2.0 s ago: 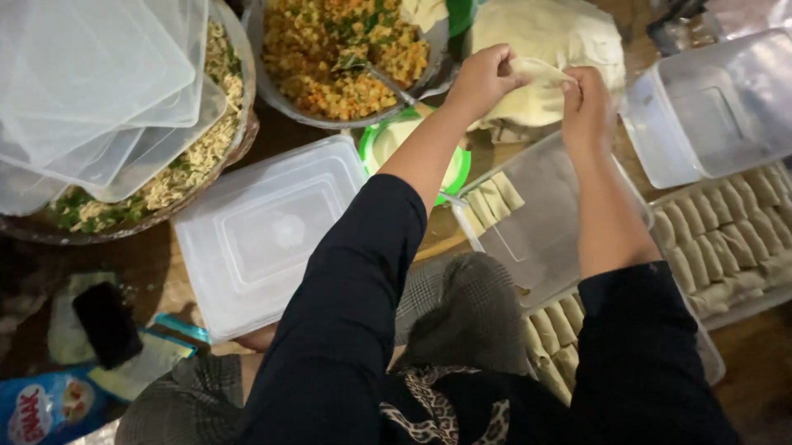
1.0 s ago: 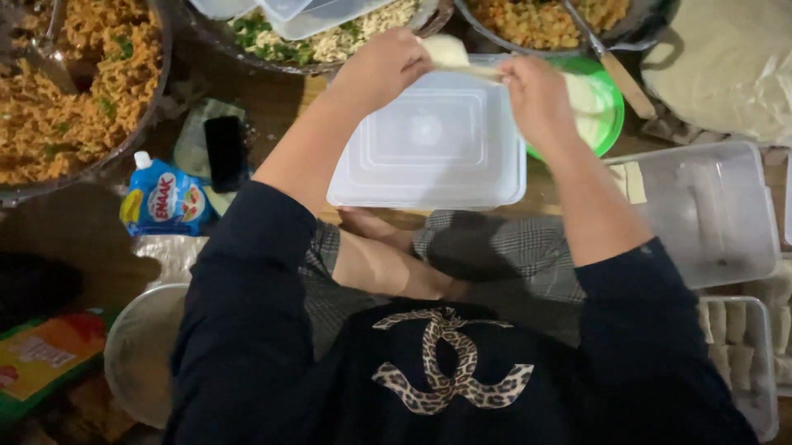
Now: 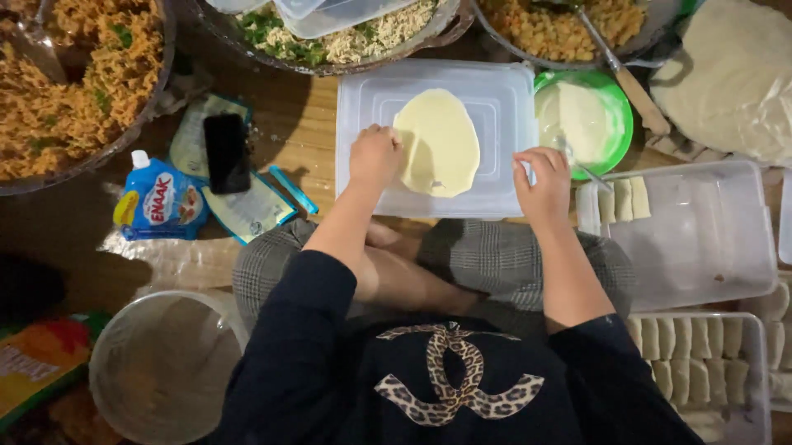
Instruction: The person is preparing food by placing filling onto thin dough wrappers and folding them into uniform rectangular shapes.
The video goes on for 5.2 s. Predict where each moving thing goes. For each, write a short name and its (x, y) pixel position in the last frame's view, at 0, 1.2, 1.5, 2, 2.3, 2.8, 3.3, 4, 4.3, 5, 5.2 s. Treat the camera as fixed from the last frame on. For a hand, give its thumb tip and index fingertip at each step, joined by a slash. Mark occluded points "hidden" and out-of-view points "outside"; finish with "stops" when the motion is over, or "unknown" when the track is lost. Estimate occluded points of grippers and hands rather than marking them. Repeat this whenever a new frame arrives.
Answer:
torn strip of dough wrapper: hidden outside outside outside outside outside (455, 82) (526, 50) (416, 134) (401, 145) (396, 140)
crumpled dough wrapper scrap: hidden hidden hidden outside outside (464, 64) (438, 74) (510, 22) (499, 26) stops
left hand: (397, 145)/(390, 148) (389, 109)/(387, 102) (391, 114)/(389, 107) (391, 118)/(390, 109) (390, 116)/(388, 108) (407, 135)/(408, 122) (389, 131)/(388, 118) (387, 122)/(387, 113) (413, 135)/(415, 129) (381, 119)/(380, 124) (374, 117)/(374, 120)
right hand: (516, 162)/(516, 158) outside outside outside unknown

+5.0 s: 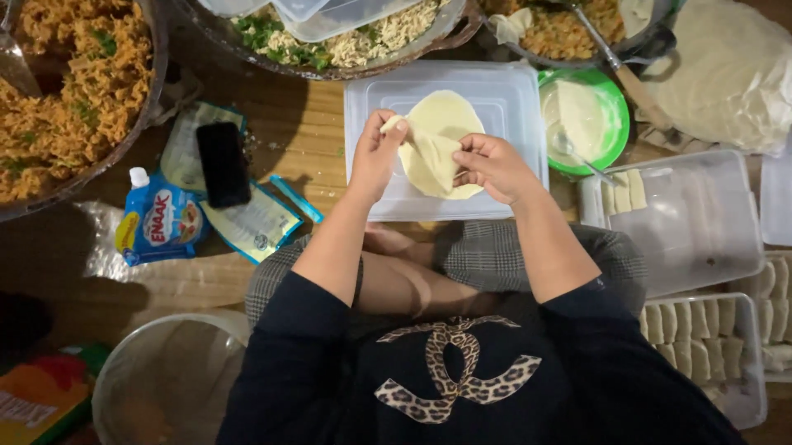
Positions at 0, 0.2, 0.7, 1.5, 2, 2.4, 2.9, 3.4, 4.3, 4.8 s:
torn strip of dough wrapper: (423, 147) (417, 142) (404, 143) (441, 132) (450, 140) (456, 146) (463, 163) (457, 174) (450, 182) hidden
left hand: (402, 121)/(400, 127) (392, 119)/(391, 122) (414, 128)/(387, 126) (429, 133)/(430, 125) (407, 120)/(395, 104) (452, 158)/(455, 141) (456, 168)/(457, 172) (444, 175)/(443, 177) (433, 187)/(427, 186) (454, 240)/(441, 198)
right hand: (455, 155)/(454, 154) (446, 159)/(447, 152) (416, 175)/(420, 164) (444, 143)/(455, 126) (534, 8)/(550, 1) (468, 132)/(468, 130) (472, 156)/(472, 147) (467, 175)/(463, 163) (468, 186)/(467, 184) (465, 190)/(448, 177)

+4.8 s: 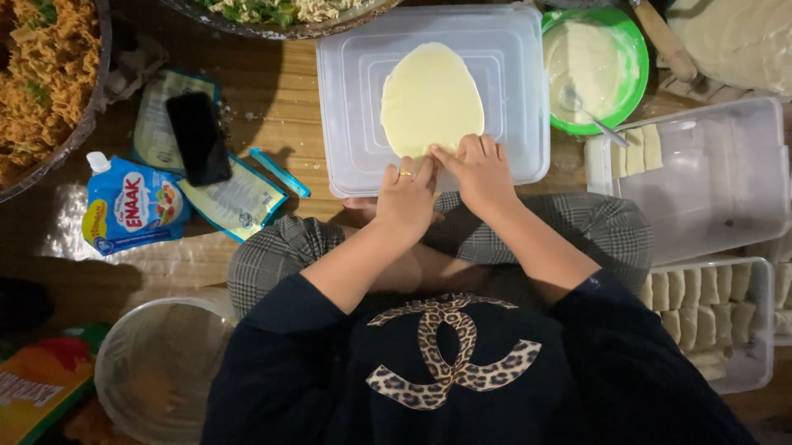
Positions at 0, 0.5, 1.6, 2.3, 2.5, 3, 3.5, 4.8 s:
pinch of shredded chicken filling: hidden hidden hidden hidden outside outside (428, 121) (442, 123)
left hand: (444, 217)/(430, 171) (445, 224)/(430, 164) (432, 185)/(420, 147) (432, 181)/(425, 149) (427, 179)/(420, 146) (417, 147)/(405, 132) (404, 120)/(400, 109) (432, 141)/(424, 100)
right hand: (455, 162)/(436, 149) (478, 126)/(459, 107) (304, 5)/outside (307, 18)/outside (310, 4)/outside outside (437, 127)/(429, 114) (457, 130)/(454, 106)

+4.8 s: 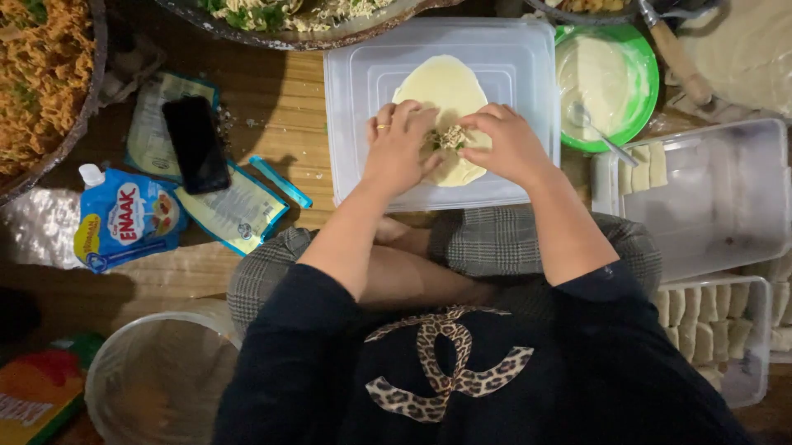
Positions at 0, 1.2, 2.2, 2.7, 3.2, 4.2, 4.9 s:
small metal spoon: (601, 136) hidden (594, 132) (596, 133) (574, 125) (598, 131) (612, 139)
left hand: (440, 159)/(434, 117) (397, 124)/(404, 109) (393, 118)/(395, 112) (393, 116)/(394, 112) (390, 118)/(392, 110) (434, 195)/(431, 181) (424, 134)/(419, 124)

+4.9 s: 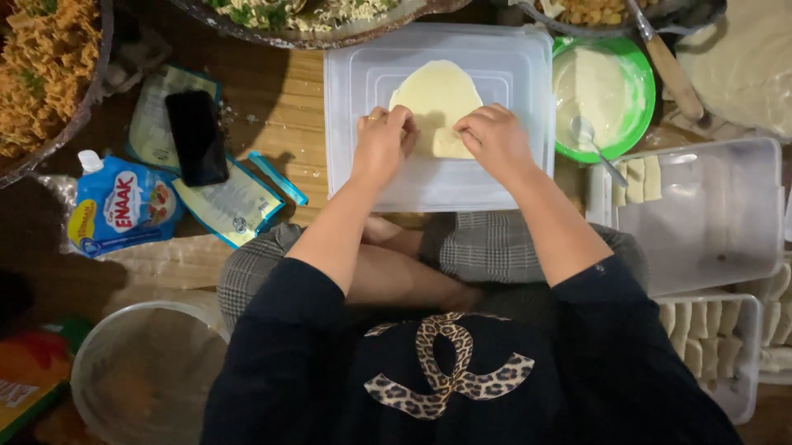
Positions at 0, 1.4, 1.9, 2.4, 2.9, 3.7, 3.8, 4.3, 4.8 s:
left hand: (413, 138)/(409, 129) (416, 146)/(412, 142) (389, 158)/(387, 153) (421, 147)/(425, 151) (433, 167)/(431, 153) (426, 168)/(425, 143) (428, 168)/(424, 141) (423, 154)/(418, 150) (427, 166)/(424, 139)
right hand: (463, 133)/(458, 131) (435, 158)/(429, 137) (426, 162)/(418, 150) (488, 164)/(480, 137) (470, 148)/(463, 141) (450, 157)/(446, 135) (455, 137)/(451, 122) (429, 112)/(435, 110) (446, 115)/(445, 113)

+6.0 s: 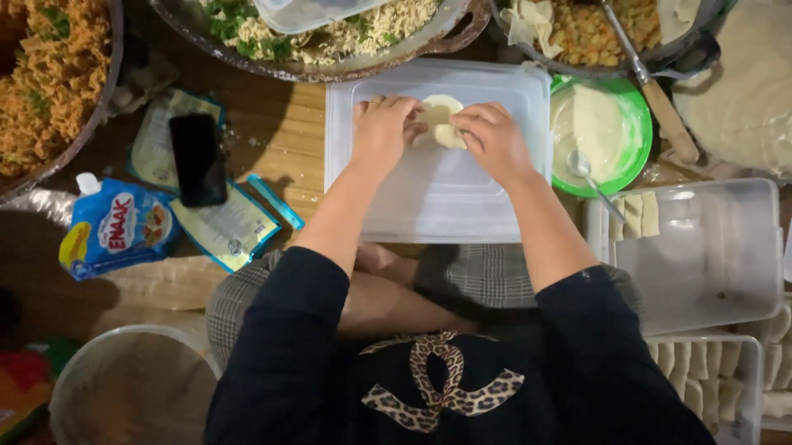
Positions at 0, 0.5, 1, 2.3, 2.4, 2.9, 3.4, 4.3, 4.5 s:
round thin dough wrapper: (443, 125) (439, 118) (447, 106) (483, 250) (492, 265) (708, 287) (688, 213) (667, 209) (657, 207)
left hand: (426, 130)/(419, 114) (418, 139)/(418, 128) (425, 105)/(429, 98) (403, 215)/(507, 226) (399, 233)/(515, 248) (418, 276)/(430, 253) (350, 209)/(361, 209) (338, 201)/(337, 200) (340, 202)/(337, 203)
right hand: (465, 131)/(453, 126) (460, 145)/(450, 122) (466, 108)/(458, 102) (468, 304)/(515, 226) (480, 307)/(511, 264) (708, 285)/(709, 276) (681, 218)/(686, 220) (678, 201)/(677, 205) (677, 197)/(670, 202)

